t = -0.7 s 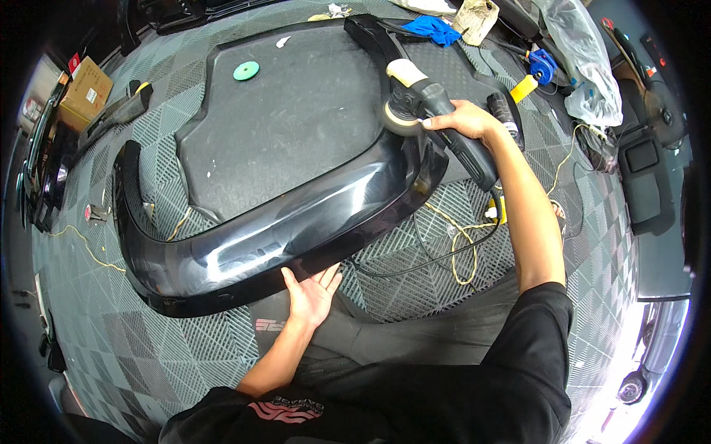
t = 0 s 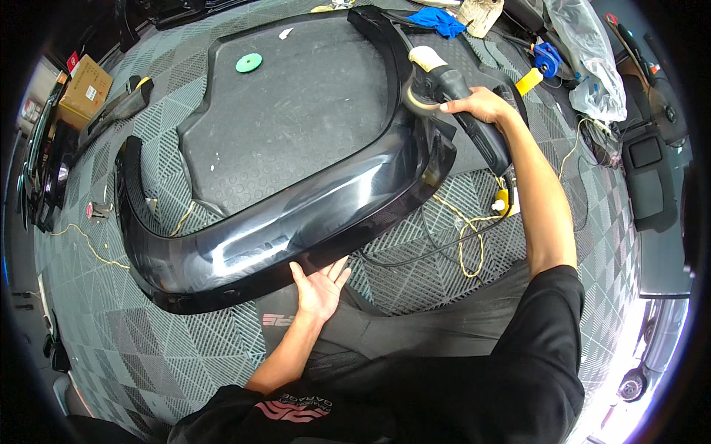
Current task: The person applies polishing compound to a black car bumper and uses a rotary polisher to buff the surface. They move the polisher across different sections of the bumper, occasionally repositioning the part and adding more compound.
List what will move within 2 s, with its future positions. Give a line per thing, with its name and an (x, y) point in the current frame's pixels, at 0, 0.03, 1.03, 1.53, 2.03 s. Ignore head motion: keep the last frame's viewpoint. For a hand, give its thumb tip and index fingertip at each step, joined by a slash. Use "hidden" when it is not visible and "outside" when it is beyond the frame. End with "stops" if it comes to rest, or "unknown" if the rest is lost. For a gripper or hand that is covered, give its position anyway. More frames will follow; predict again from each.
black rotary polisher with foam pad: (458, 98) (457, 99) (469, 191) (548, 210) (517, 211)
glossy black curved car bumper piece: (304, 224) (305, 224) (304, 210) stops
left hand: (286, 259)/(326, 242) (286, 259)/(325, 242) (278, 247)/(320, 233) stops
right hand: (443, 112)/(452, 108) (443, 115)/(452, 110) (459, 206)/(461, 200) (556, 256)/(530, 220) (511, 226)/(506, 212)

